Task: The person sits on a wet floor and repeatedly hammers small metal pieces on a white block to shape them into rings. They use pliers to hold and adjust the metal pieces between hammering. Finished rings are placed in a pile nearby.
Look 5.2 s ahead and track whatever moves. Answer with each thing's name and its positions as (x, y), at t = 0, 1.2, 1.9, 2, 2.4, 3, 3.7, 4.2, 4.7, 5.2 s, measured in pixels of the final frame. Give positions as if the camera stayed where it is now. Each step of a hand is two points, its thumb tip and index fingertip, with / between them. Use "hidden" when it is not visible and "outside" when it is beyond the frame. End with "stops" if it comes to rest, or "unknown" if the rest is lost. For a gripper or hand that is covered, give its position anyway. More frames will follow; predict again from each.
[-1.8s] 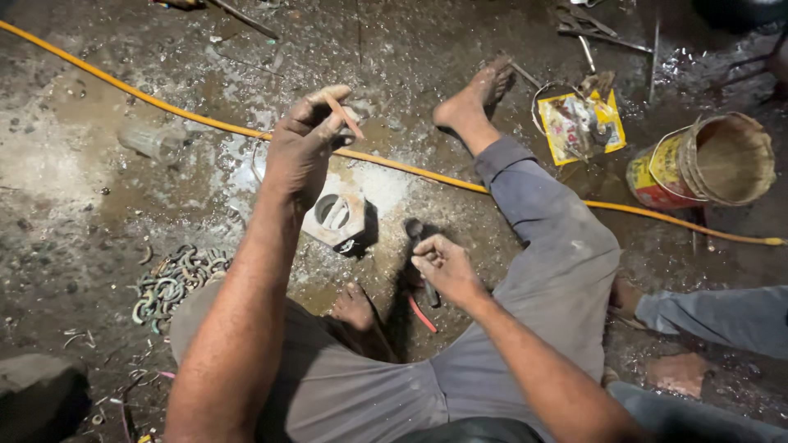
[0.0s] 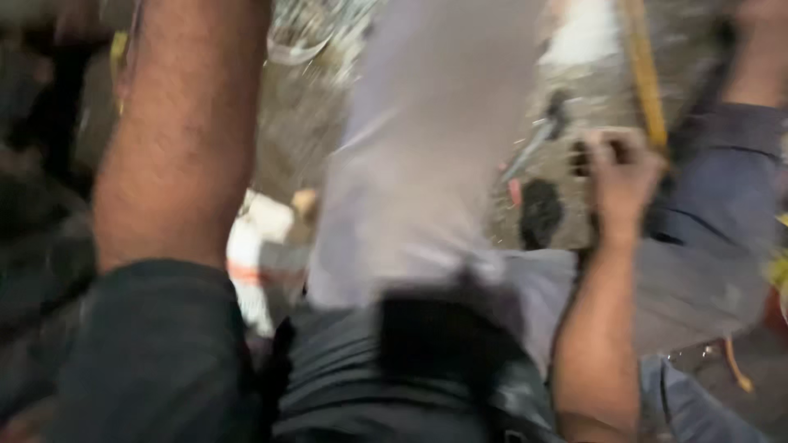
metal-handled hammer: (539, 135) (539, 135) (539, 135) (539, 135) (539, 135) (539, 135) (539, 135) (539, 135) (566, 147) (583, 85)
curved crusted copper piece: hidden hidden hidden hidden hidden hidden outside (586, 33) (538, 62) (540, 60)
right hand: (587, 140)/(592, 142) (585, 169)/(588, 169) (587, 178)/(586, 171) (586, 178)/(585, 171) (590, 182)/(588, 177) (587, 176)/(588, 175) (565, 175)/(572, 174) (547, 157)/(561, 164) (548, 149)/(550, 157) (565, 95)/(581, 97)

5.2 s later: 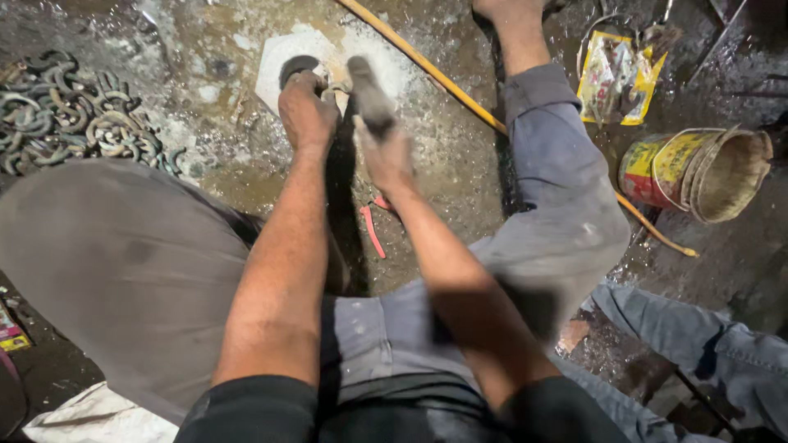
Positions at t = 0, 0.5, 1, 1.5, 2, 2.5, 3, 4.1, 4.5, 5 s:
metal-handled hammer: (373, 108) (412, 106) (482, 79) (419, 56) (397, 69) (368, 88) (353, 104) (368, 108) (425, 73) (417, 88)
curved crusted copper piece: (335, 89) (337, 86) (341, 85) (338, 86) (340, 88) (310, 75) (315, 75) (335, 89) (342, 100) (343, 101)
left hand: (329, 94)/(320, 89) (329, 91)/(322, 85) (328, 89)/(324, 79) (323, 88)/(322, 77) (323, 86)/(321, 75) (290, 73)/(292, 61) (290, 75)/(295, 61) (336, 92)/(331, 82) (327, 98)/(328, 92) (326, 98)/(329, 91)
right hand: (363, 121)/(381, 115) (373, 116)/(376, 111) (422, 103)/(407, 112) (386, 98)/(388, 112) (376, 96)/(383, 113) (360, 109)/(369, 113) (346, 126)/(365, 130) (366, 123)/(373, 126) (393, 117)/(394, 139) (384, 126)/(384, 132)

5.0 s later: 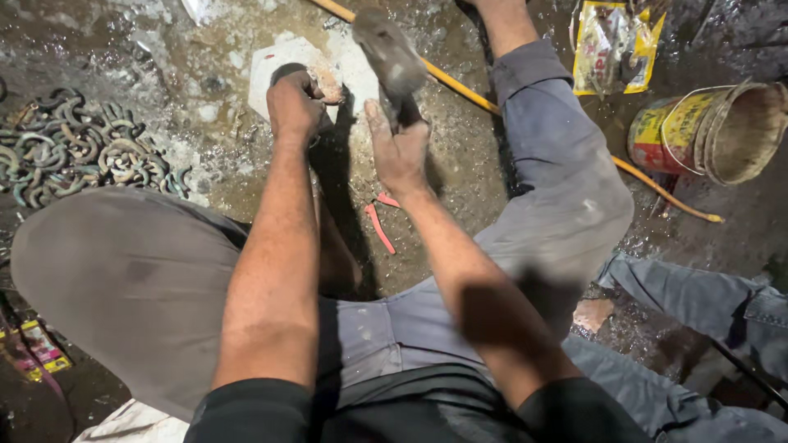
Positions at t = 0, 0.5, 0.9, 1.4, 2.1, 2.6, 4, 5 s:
metal-handled hammer: (396, 74) (378, 69) (364, 89) (355, 100) (374, 101) (416, 136) (444, 142) (444, 142)
curved crusted copper piece: (330, 100) (329, 89) (330, 89) (326, 91) (336, 101) (348, 83) (369, 80) outside
left hand: (313, 99)/(314, 92) (319, 93)/(313, 86) (317, 92)/(313, 83) (318, 92)/(314, 81) (314, 95)/(309, 84) (305, 82)/(300, 73) (326, 75)/(325, 77) outside
right hand: (367, 116)/(370, 123) (361, 106)/(373, 122) (353, 110)/(366, 122) (347, 118)/(365, 124) (362, 115)/(368, 132) (405, 130)/(417, 136) (367, 85)/(366, 93) (370, 208)/(375, 199)

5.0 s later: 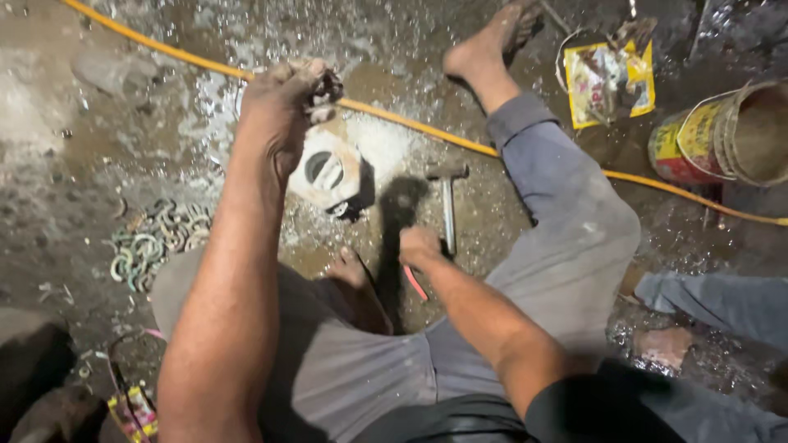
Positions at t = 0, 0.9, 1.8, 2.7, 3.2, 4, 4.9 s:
red-handled pliers: (412, 271) (398, 147) (405, 136) (440, 134) (431, 143) (432, 131) (437, 123)
curved crusted copper piece: (330, 89) (362, 45) (391, 57) (387, 70) (373, 55) (403, 51) (418, 45)
left hand: (313, 69)/(315, 68) (331, 25)/(351, 25) (367, 42)/(376, 38) (383, 68)/(379, 61) (354, 29)/(367, 24) (381, 50)/(386, 33) (397, 51)/(400, 37)
right hand: (407, 258)/(411, 248) (393, 178)/(395, 158) (387, 158)/(393, 160) (414, 153)/(419, 154) (411, 167)/(416, 154) (409, 156)/(419, 148) (412, 150)/(421, 142)

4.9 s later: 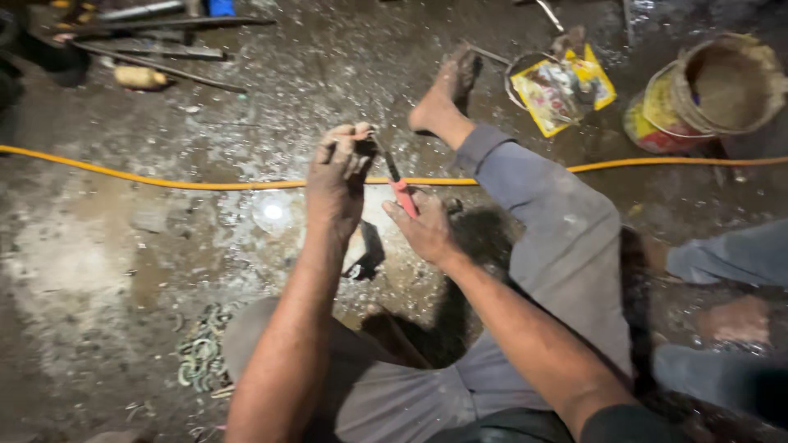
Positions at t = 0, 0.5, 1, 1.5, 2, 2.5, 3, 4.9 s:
red-handled pliers: (398, 182) (437, 189) (528, 169) (548, 194) (521, 247) (404, 232) (361, 199) (363, 278)
curved crusted copper piece: (361, 133) (408, 108) (430, 106) (405, 93) (393, 90) (380, 88) (367, 86) hidden
left hand: (346, 142)/(348, 132) (419, 124)/(420, 117) (427, 102)/(445, 107) (416, 88)/(424, 104) (345, 117)/(355, 124) (337, 46)/(371, 61) (345, 66)/(375, 79) (222, 256)/(223, 265)
right hand: (389, 210)/(397, 201) (416, 220)/(410, 225) (417, 187)/(421, 184) (425, 201)/(434, 212) (437, 180)/(442, 189) (421, 214)/(427, 225) (416, 214)/(418, 221) (413, 283)/(428, 273)

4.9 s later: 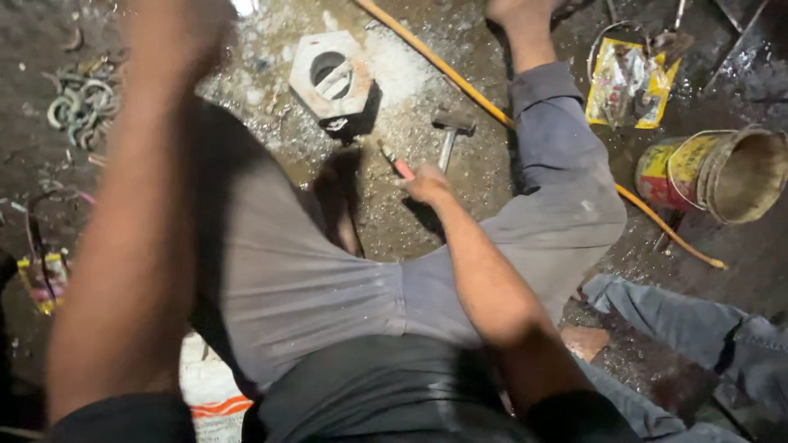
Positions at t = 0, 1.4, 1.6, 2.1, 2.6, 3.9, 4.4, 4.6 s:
metal-handled hammer: (449, 140) (440, 119) (450, 128) (403, 144) (403, 144) (392, 118) (402, 115) (398, 125)
red-handled pliers: (399, 166) (395, 185) stops
left hand: (218, 9)/(212, 23) (329, 143)/(318, 138) (327, 137)/(317, 132) unknown
right hand: (396, 186)/(414, 185) (432, 112)/(438, 115) (439, 137)/(449, 137) (374, 284)/(377, 220) (434, 233)/(460, 133) (389, 138)/(399, 132) (390, 131)/(397, 134) (387, 131)/(396, 138)

